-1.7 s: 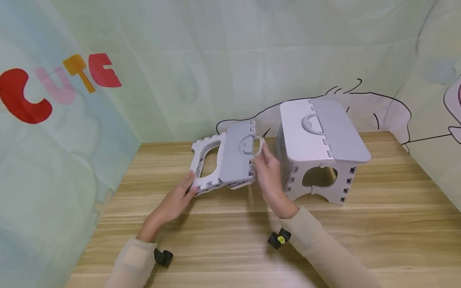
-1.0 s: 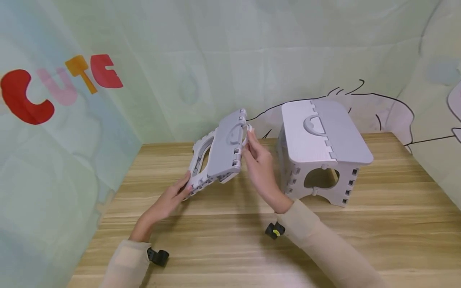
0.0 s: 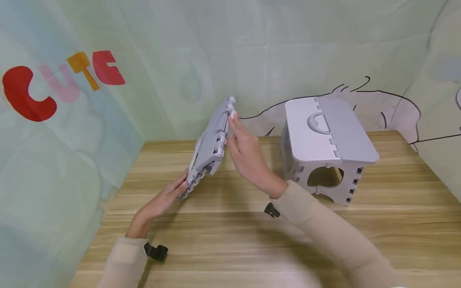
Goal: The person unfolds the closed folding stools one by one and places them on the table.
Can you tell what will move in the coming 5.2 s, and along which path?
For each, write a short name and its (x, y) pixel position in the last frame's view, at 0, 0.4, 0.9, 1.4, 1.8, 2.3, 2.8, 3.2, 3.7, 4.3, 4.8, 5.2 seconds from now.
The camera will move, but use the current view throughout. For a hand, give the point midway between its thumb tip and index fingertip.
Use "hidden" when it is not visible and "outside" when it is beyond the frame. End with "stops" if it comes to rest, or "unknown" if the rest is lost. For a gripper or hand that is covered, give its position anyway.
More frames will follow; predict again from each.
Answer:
small gray and white folding stool: (210, 147) (203, 145) (196, 145) (188, 144) (182, 144) (177, 145) (172, 145) stops
left hand: (180, 175) (177, 174) (175, 175) (171, 176) (169, 177) (167, 177) (165, 176) (164, 177) (164, 177) (160, 175) (160, 171) (161, 170)
right hand: (221, 125) (212, 121) (199, 117) (184, 114) (176, 117) (165, 111) (155, 111) (151, 110) (150, 112) (151, 112) (151, 113) (157, 114)

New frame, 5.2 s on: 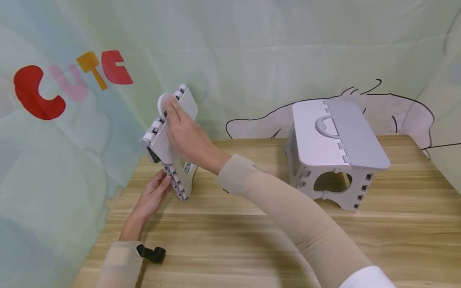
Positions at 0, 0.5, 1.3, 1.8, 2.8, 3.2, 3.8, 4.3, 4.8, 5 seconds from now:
small gray and white folding stool: (174, 146) (177, 144) (177, 143) (177, 143) (179, 144) (181, 144) (184, 144) (186, 144) stops
right hand: (163, 115) (183, 147) (169, 173) (170, 172) (175, 173) (178, 172) (184, 173) (187, 174) (190, 174) (191, 174)

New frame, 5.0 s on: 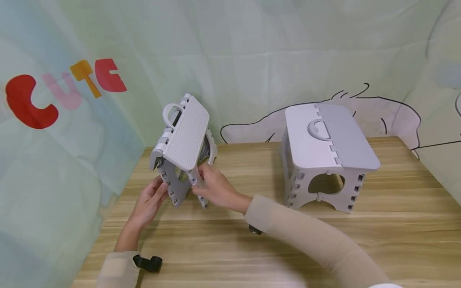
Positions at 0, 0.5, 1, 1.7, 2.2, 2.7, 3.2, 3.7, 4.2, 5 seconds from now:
small gray and white folding stool: (184, 150) (186, 151) (187, 151) (190, 153) (191, 153) (193, 154) stops
left hand: (162, 177) (161, 178) (161, 177) (161, 178) (161, 178) (162, 178) (162, 179) (161, 179) (148, 171) (158, 142)
right hand: (187, 179) (191, 180) (195, 179) (200, 179) (203, 179) (206, 179) (208, 179) (208, 179) (218, 165) (206, 131)

